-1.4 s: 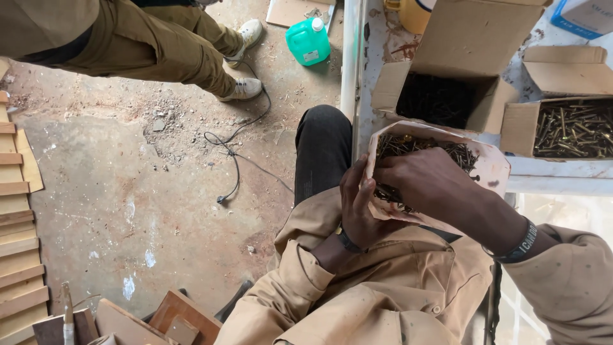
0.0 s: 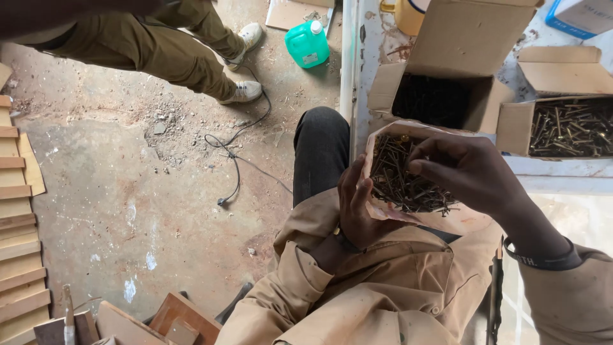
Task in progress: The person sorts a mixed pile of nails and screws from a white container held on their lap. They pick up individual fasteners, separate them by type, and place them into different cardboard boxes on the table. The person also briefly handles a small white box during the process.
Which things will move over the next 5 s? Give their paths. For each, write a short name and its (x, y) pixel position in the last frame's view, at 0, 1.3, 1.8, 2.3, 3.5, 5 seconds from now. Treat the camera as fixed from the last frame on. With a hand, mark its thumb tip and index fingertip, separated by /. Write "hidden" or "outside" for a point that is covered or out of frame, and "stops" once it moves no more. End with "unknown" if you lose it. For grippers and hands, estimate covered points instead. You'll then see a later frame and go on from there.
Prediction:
left hand: (401, 205)/(367, 181) (409, 212)/(373, 185) (399, 205)/(371, 185) (412, 220)/(367, 183) (414, 222)/(369, 183) (411, 228)/(369, 190)
right hand: (412, 165)/(412, 165) (468, 153)/(460, 183) (450, 171)/(488, 200) (429, 172)/(437, 161) (387, 176)/(388, 181) (452, 198)/(428, 182)

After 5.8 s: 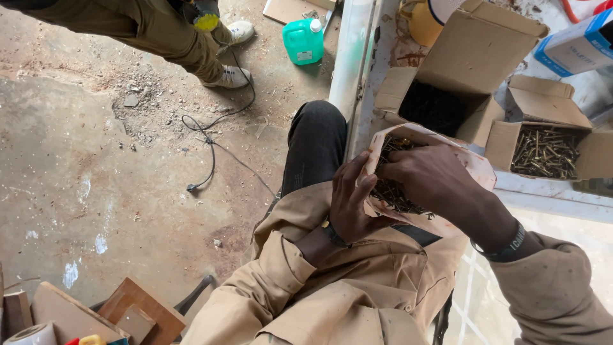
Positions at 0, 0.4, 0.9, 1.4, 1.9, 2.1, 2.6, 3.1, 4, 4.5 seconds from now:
left hand: (409, 219)/(375, 176) (409, 217)/(375, 175) (406, 220)/(376, 177) (414, 222)/(377, 175) (410, 215)/(376, 176) (410, 215)/(375, 174) (405, 219)/(376, 179) (409, 223)/(377, 185) stops
right hand: (402, 168)/(385, 180) (400, 169)/(383, 181) (463, 176)/(467, 176) (392, 160)/(394, 155) (392, 156)/(406, 158) (408, 177)/(406, 170) (446, 184)/(449, 184) (465, 204)/(465, 207) (530, 219)/(526, 211) (482, 89)/(467, 97)

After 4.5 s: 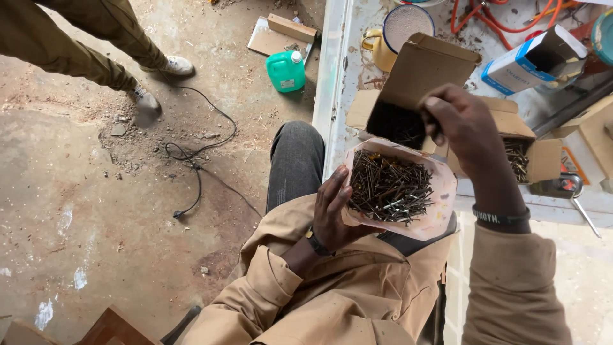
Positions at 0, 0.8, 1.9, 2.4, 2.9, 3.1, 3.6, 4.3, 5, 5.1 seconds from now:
white plastic container of mixed nails: (399, 188) (400, 190) (383, 208) (384, 206) (384, 212) stops
left hand: (382, 227)/(349, 191) (389, 231)/(352, 193) (329, 207)/(372, 206) (327, 210)/(361, 208) (337, 212)/(374, 213) (335, 210)/(375, 201) (340, 205)/(359, 202) (336, 211)/(373, 212) (337, 209)/(361, 203) (339, 209)/(365, 204)
right hand: (431, 103)/(419, 110) (423, 210)/(439, 201) (380, 223)/(406, 194) (358, 226)/(360, 206) (393, 232)/(385, 216) (401, 199)/(387, 177) (371, 217)/(372, 208) (396, 212)/(382, 201) (388, 200)/(385, 193) (390, 199)/(386, 194)

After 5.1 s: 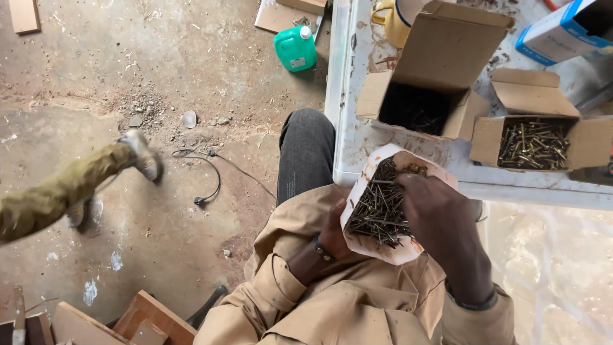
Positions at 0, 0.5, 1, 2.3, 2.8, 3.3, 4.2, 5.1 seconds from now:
white plastic container of mixed nails: (397, 203) (397, 204) (388, 207) (385, 192) (404, 153) (391, 150) (400, 149) (405, 149)
left hand: (348, 200)/(376, 193) (344, 202)/(382, 197) (362, 216)/(375, 200) (327, 174)/(372, 177) (391, 211)/(347, 135) (388, 186)/(349, 139) (394, 176)/(346, 135) (395, 189)/(346, 137)
right hand: (403, 189)/(397, 185) (400, 198)/(400, 196) (473, 154)/(469, 151) (452, 171)/(446, 167) (460, 151)/(479, 134) (371, 182)/(388, 120) (378, 175)/(382, 108) (386, 176)/(387, 119)

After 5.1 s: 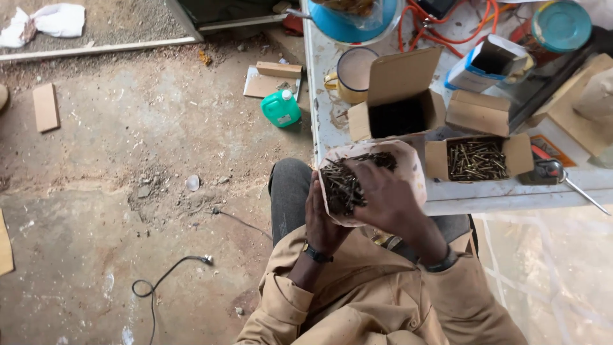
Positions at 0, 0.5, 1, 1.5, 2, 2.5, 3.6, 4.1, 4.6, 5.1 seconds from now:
small bunch of long nails: hidden hidden hidden hidden (377, 177) (375, 163) (379, 156) (372, 169) (374, 166) (376, 155)
left hand: (365, 218)/(316, 182) (364, 220)/(318, 184) (362, 218)/(317, 184) (364, 221)/(319, 186) (352, 229)/(320, 187) (374, 180)/(368, 148) (373, 166)/(379, 150) (362, 177)/(374, 167) (366, 179)/(375, 156) (370, 170)/(379, 139)
right hand: (358, 209)/(348, 162) (357, 209)/(353, 166) (373, 194)/(362, 158) (390, 198)/(370, 163) (384, 181)/(376, 176) (379, 174)/(372, 163) (393, 170)/(381, 153) (391, 182)/(378, 180) (377, 180)/(372, 165) (375, 158)/(376, 147)

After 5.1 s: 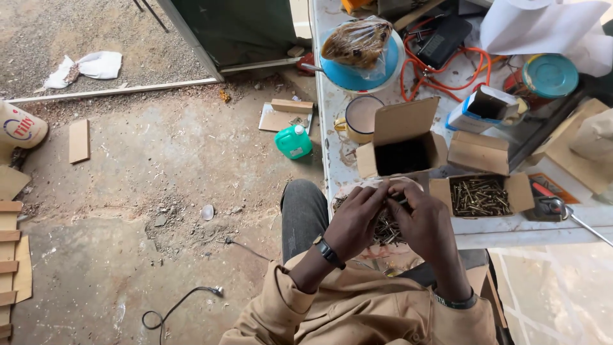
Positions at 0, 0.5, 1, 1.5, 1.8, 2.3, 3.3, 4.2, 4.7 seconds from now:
small bunch of long nails: (387, 194) (391, 194) (386, 196) (392, 206) (356, 196) (354, 217) (369, 227) (343, 220) (332, 226)
left hand: (381, 206)/(389, 179) (389, 206)/(393, 187) (378, 201)/(389, 197) (392, 204)/(400, 197) (363, 195)/(372, 193) (358, 206)/(363, 200) (350, 202)/(368, 205) (328, 207)/(348, 217) (327, 223)/(346, 231)
right hand: (386, 196)/(387, 186) (393, 193)/(401, 177) (395, 204)/(396, 179) (396, 204)/(391, 188) (392, 238)/(392, 218) (398, 222)/(397, 216) (385, 256)/(374, 244) (386, 238)/(376, 225) (396, 203)/(400, 196)

